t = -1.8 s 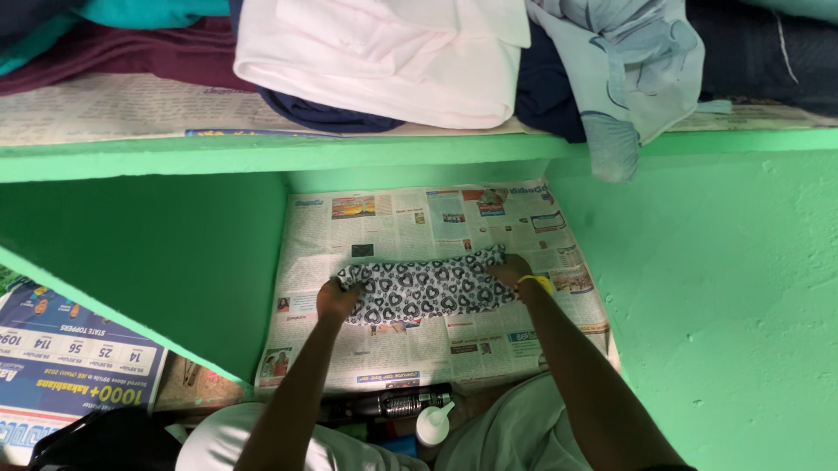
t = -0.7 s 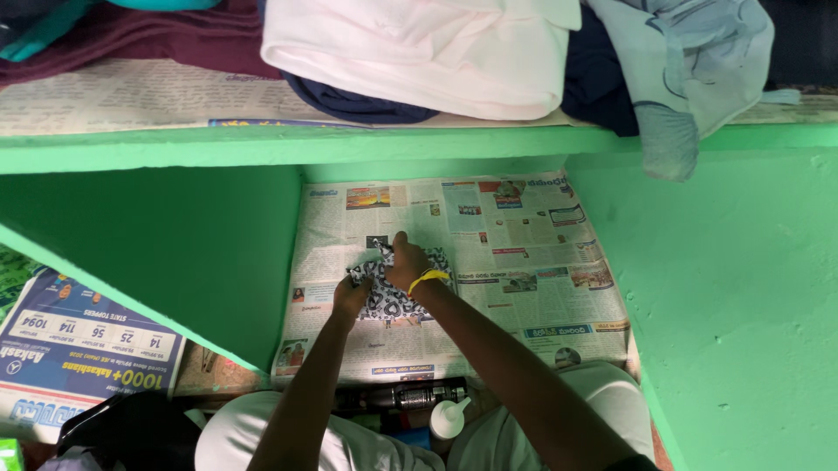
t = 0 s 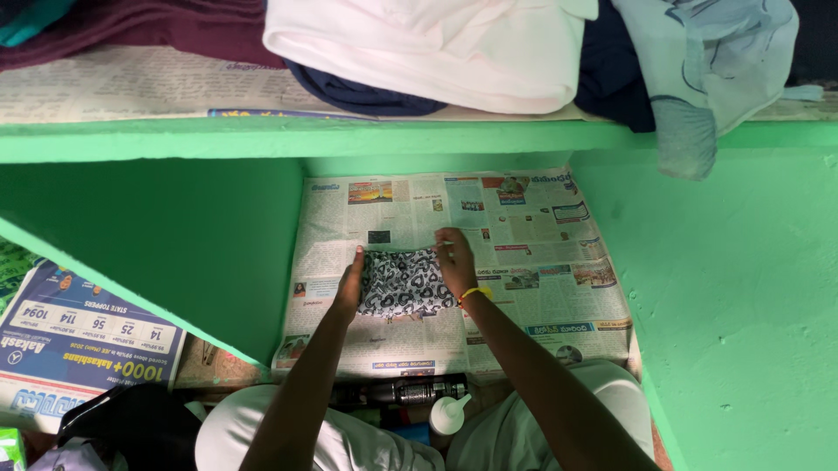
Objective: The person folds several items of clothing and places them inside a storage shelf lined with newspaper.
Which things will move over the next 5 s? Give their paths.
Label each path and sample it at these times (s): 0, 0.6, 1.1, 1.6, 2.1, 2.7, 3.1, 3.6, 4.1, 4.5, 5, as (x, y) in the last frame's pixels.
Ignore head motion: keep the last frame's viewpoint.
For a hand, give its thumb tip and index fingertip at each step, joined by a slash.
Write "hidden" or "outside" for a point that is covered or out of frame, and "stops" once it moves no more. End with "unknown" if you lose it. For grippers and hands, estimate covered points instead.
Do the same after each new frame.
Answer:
black-and-white patterned garment: (405, 281) (406, 276) (425, 237) (433, 239) (412, 254) (364, 256) (328, 236) (324, 215) (323, 220) (320, 215) (320, 201)
left hand: (361, 248)/(359, 250) (383, 266)/(384, 259) (406, 226)/(410, 218) (399, 222)/(376, 205) (399, 239)/(389, 237) (354, 252)/(319, 225) (315, 205)/(300, 179) (338, 255)/(324, 219) (340, 270)/(328, 232) (338, 265)/(329, 234) (338, 244)/(330, 215)
right hand: (440, 245)/(437, 236) (439, 263)/(434, 245) (481, 226)/(447, 226) (445, 203)/(439, 202) (431, 219)/(428, 229) (371, 255)/(379, 224) (337, 221)/(340, 196) (352, 269)/(344, 242) (356, 274)/(346, 246) (353, 268)/(343, 239) (341, 241)/(328, 214)

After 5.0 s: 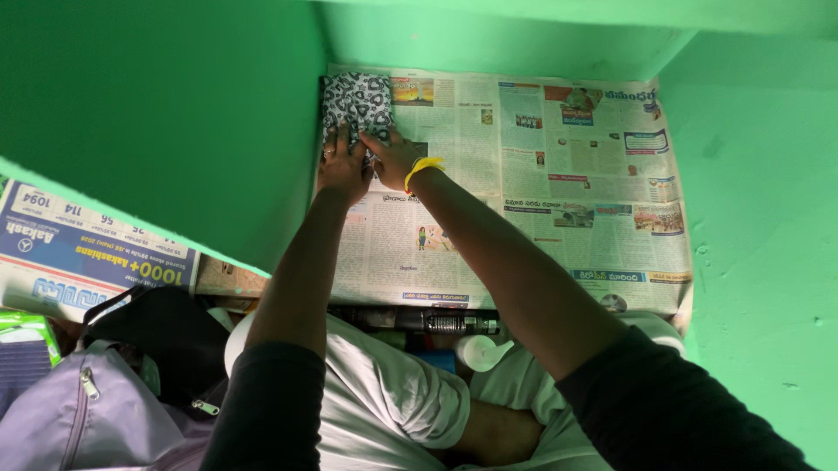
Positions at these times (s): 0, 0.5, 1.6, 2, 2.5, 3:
left hand: (372, 168)/(364, 134) (362, 153)/(361, 122) (395, 186)/(393, 147) (404, 221)/(396, 195) (405, 228)/(397, 195) (410, 216)/(394, 181)
right hand: (376, 165)/(363, 133) (377, 155)/(370, 125) (441, 178)/(439, 155) (486, 217)/(489, 189) (487, 233)/(496, 198) (484, 228)/(496, 194)

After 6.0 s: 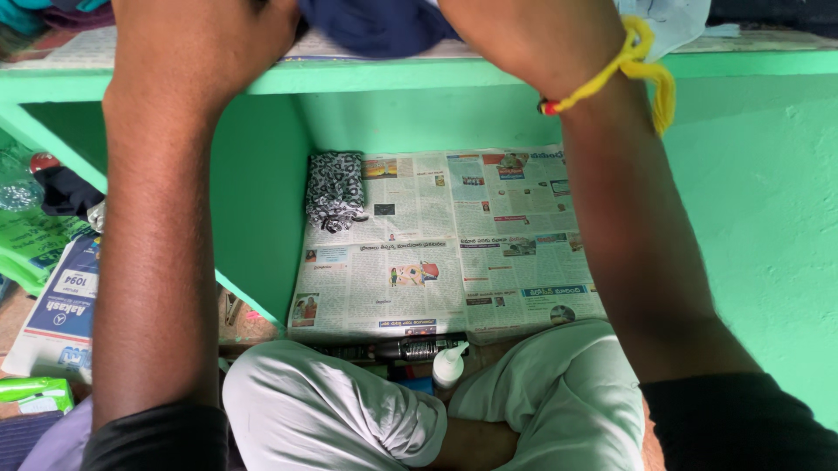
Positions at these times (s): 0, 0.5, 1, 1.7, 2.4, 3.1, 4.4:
white garment: hidden hidden (328, 120) (411, 231) (427, 256) (421, 260) (418, 229)

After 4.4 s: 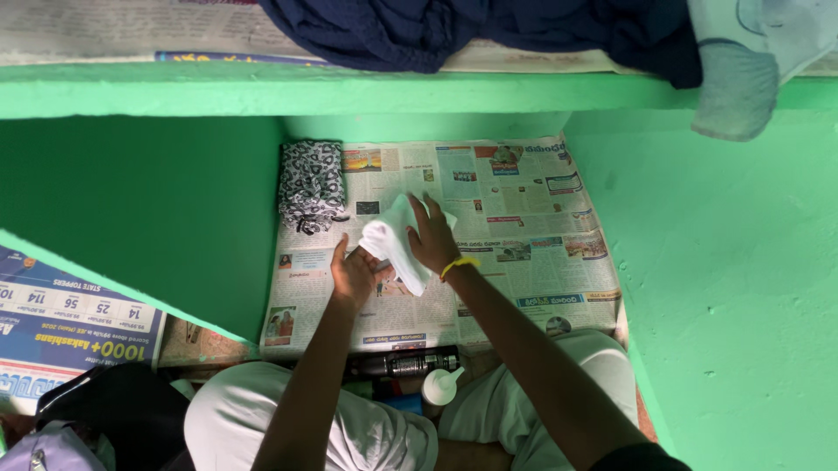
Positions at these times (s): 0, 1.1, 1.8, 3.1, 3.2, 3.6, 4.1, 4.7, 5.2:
white garment: (407, 239) (413, 248) (419, 244) (417, 256) (417, 256) (415, 253) (418, 252) stops
left hand: (345, 238)/(380, 241) (396, 256)/(397, 259) (380, 252)/(382, 251) (381, 260)/(379, 252) (380, 261)/(379, 251) (380, 261)/(380, 250) (377, 260)/(381, 252) (374, 260)/(380, 252) (373, 256)/(383, 262)
right hand: (410, 229)/(411, 195) (401, 239)/(406, 234) (474, 238)/(477, 234) (434, 244)/(413, 239) (407, 253)/(389, 232) (403, 229)/(414, 235) (388, 245)/(385, 238) (397, 240)/(395, 231) (394, 234)/(391, 224)

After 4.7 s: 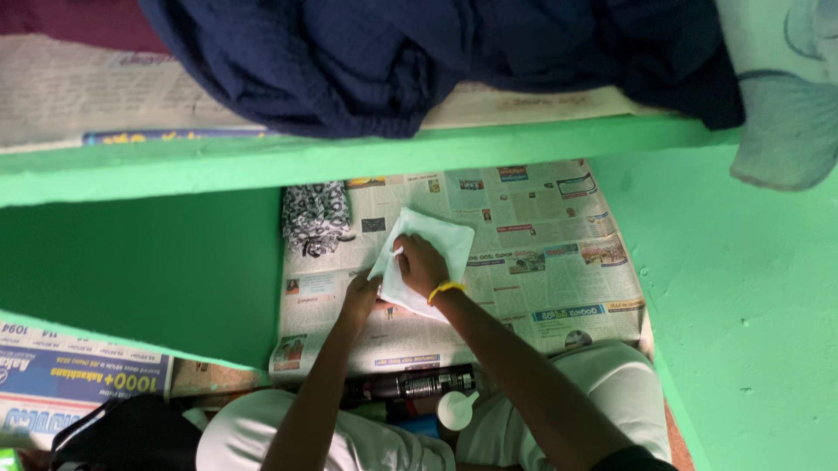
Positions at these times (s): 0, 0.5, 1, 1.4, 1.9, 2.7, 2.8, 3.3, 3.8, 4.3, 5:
white garment: (423, 262) (424, 263) (418, 264) (414, 244) (407, 253) (401, 266) (401, 267) (397, 266) (380, 237) (343, 223) (319, 198)
left hand: (379, 277)/(385, 269) (377, 273)/(388, 278) (393, 258)/(385, 260) (394, 245)/(377, 209) (381, 263)/(384, 217) (387, 270)/(381, 246) (387, 270)/(381, 247) (381, 261)/(377, 239) (362, 244)/(353, 215) (327, 226)/(314, 197) (300, 211)/(288, 181)
right hand: (401, 257)/(398, 249) (397, 252)/(393, 242) (410, 263)/(404, 241) (426, 226)/(443, 214) (425, 238)/(413, 239) (413, 267)/(433, 221) (412, 267)/(434, 221) (414, 261)/(435, 223) (401, 239)/(401, 205) (366, 226)/(369, 190) (368, 205)/(369, 169)

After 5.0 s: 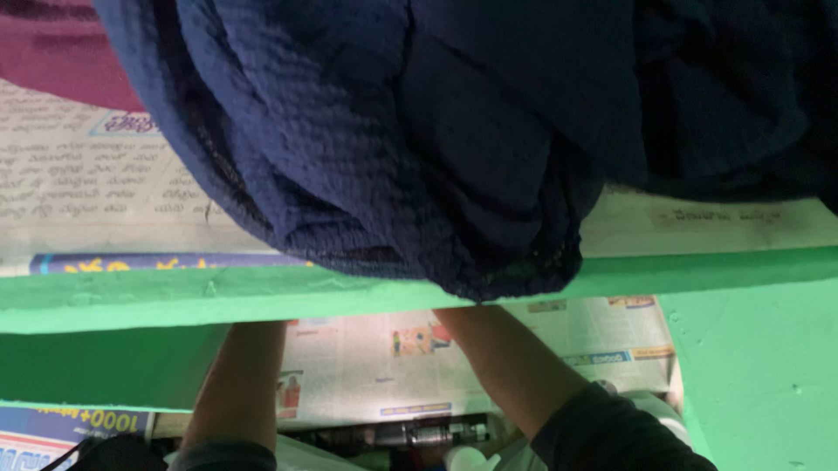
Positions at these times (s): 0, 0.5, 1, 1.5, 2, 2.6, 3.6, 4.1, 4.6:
white garment: (326, 228) (309, 208) (306, 210) (311, 245) hidden hidden (320, 250) stops
left hand: (304, 235)/(291, 203) (310, 245)/(295, 209) (318, 248)/(293, 211) (309, 234)/(290, 200) (306, 231)/(284, 198) (314, 239)/(288, 209) (397, 324)/(370, 295) (414, 320)/(391, 286) (441, 302)/(401, 255)
right hand: (380, 232)/(380, 193) (340, 241)/(340, 205) (339, 230)/(343, 199) (320, 248)/(325, 212) (359, 247)/(358, 211) (382, 264)/(371, 239) (448, 327)/(447, 300) (448, 320)/(451, 287) (454, 307)/(466, 262)

